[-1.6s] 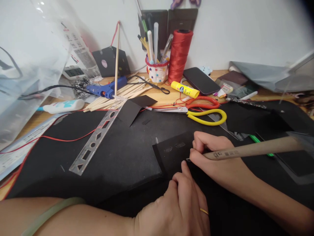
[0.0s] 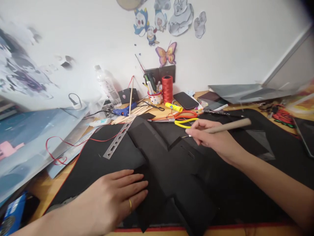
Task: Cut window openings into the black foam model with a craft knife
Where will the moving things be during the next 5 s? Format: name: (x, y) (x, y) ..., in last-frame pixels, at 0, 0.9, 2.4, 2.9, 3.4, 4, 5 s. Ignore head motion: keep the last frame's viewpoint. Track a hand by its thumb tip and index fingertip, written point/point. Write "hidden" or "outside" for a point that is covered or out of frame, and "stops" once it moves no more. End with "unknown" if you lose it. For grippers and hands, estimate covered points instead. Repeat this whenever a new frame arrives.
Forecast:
craft knife with beige handle: (218, 129) (214, 151) (214, 150) (219, 152) (221, 154) stops
black foam model sheet: (167, 172) (163, 172) (165, 177) stops
left hand: (135, 204)/(154, 200) (181, 156)/(185, 158) stops
right hand: (188, 129)/(194, 136) (189, 153)/(196, 156) (186, 151)/(196, 158) (187, 153)/(198, 160) (189, 154)/(200, 162) (190, 155)/(201, 163) (192, 157)/(203, 164)

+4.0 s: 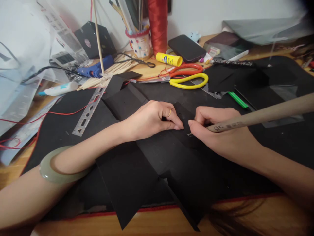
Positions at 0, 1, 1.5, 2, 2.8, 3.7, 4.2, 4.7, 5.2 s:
craft knife with beige handle: (248, 120) (247, 121) (245, 102) (284, 84) (222, 79) (191, 92) (185, 88) (187, 86) (190, 87)
black foam model sheet: (158, 153) (158, 153) (159, 150) (163, 154) (167, 159) (165, 144) (164, 144) stops
left hand: (180, 127)/(185, 128) (179, 128)/(184, 128) (176, 118)/(181, 118) (179, 122)/(175, 112) (134, 119)/(133, 101) (146, 118)/(156, 120) stops
right hand: (193, 123)/(209, 133) (195, 126)/(212, 134) (194, 119)/(213, 127) (217, 91)/(235, 108) (169, 103)/(180, 101) (159, 106)/(168, 106) (152, 106)/(162, 108) (153, 104)/(166, 107) (157, 105)/(168, 106)

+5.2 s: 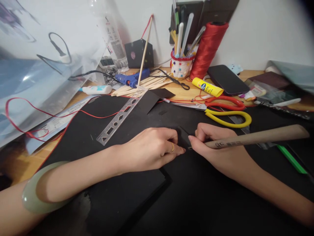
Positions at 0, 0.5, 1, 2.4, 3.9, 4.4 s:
craft knife with beige handle: (247, 139) (248, 138) (247, 134) hidden (236, 142) (243, 149)
black foam model sheet: (196, 190) (198, 191) (197, 189) (255, 175) (242, 175) (240, 176)
left hand: (179, 154)/(185, 154) (180, 153)/(184, 154) (179, 152)/(192, 147) (182, 145)/(182, 142) (171, 151)/(179, 154) (172, 152)/(180, 154)

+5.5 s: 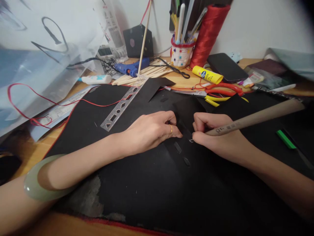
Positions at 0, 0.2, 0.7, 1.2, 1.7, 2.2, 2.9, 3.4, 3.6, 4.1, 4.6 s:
craft knife with beige handle: (245, 122) (245, 122) (245, 120) (240, 118) (240, 119) (251, 115) (249, 115) (247, 115) (246, 116) (245, 115) (245, 114)
black foam model sheet: (235, 152) (235, 153) (235, 152) (239, 154) (240, 155) (243, 156) (242, 153) (240, 154) (239, 153) (244, 151) (244, 151)
left hand: (174, 134)/(181, 137) (174, 134)/(181, 137) (175, 133)/(182, 135) (178, 133)/(185, 132) (171, 131)/(189, 137) (172, 131)/(190, 138) (182, 143)/(187, 137) (185, 138)/(188, 139) (187, 137)/(187, 138) (161, 93)/(162, 90) (179, 132)/(169, 123)
right hand: (196, 133)/(208, 134) (196, 134)/(208, 135) (195, 134)/(206, 134) (195, 131)/(207, 132) (195, 131)/(207, 133) (198, 127)/(214, 130) (199, 126)/(214, 130) (198, 127)/(213, 130) (198, 127)/(213, 131) (198, 127)/(214, 130) (200, 121)/(215, 127)

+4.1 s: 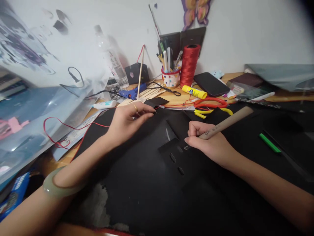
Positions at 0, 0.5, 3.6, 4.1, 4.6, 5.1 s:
craft knife with beige handle: (220, 127) (219, 126) outside (257, 128) (250, 140) (247, 137)
black foam model sheet: (227, 159) (227, 159) (216, 191) (211, 185) (206, 179) (207, 181)
left hand: (152, 115)/(154, 112) (168, 145)/(162, 137) (208, 197)/(205, 177) (208, 191)/(202, 175) (213, 183)/(201, 177) (213, 185)/(202, 179)
right hand: (187, 139)/(199, 141) (187, 134)/(199, 138) (260, 157)/(264, 149) (219, 126)/(217, 135) (205, 142)/(217, 143) (204, 139)/(217, 145)

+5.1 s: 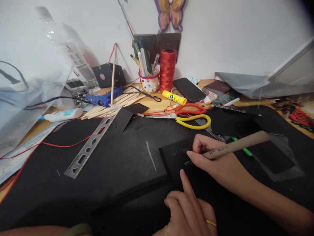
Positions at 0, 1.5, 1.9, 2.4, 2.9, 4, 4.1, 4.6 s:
craft knife with beige handle: (228, 149) (227, 146) (234, 155) (239, 158) (238, 157) (209, 145) (209, 147) (215, 145)
black foam model sheet: (194, 200) (197, 202) (196, 202) (195, 203) (195, 206) (192, 213) (211, 215) (251, 196)
left hand: (200, 206)/(189, 199) (202, 206)/(188, 199) (204, 209)/(189, 199) (202, 207)/(190, 195) (200, 214)/(190, 200) (181, 151)/(173, 147) (177, 153)/(168, 152) (175, 157)/(163, 159)
right hand: (187, 152)/(200, 159) (189, 152)/(202, 156) (192, 154)/(203, 158) (195, 156)/(206, 160) (195, 157)/(206, 160) (190, 161)/(200, 160) (189, 162)/(200, 162) (191, 164)/(199, 162)

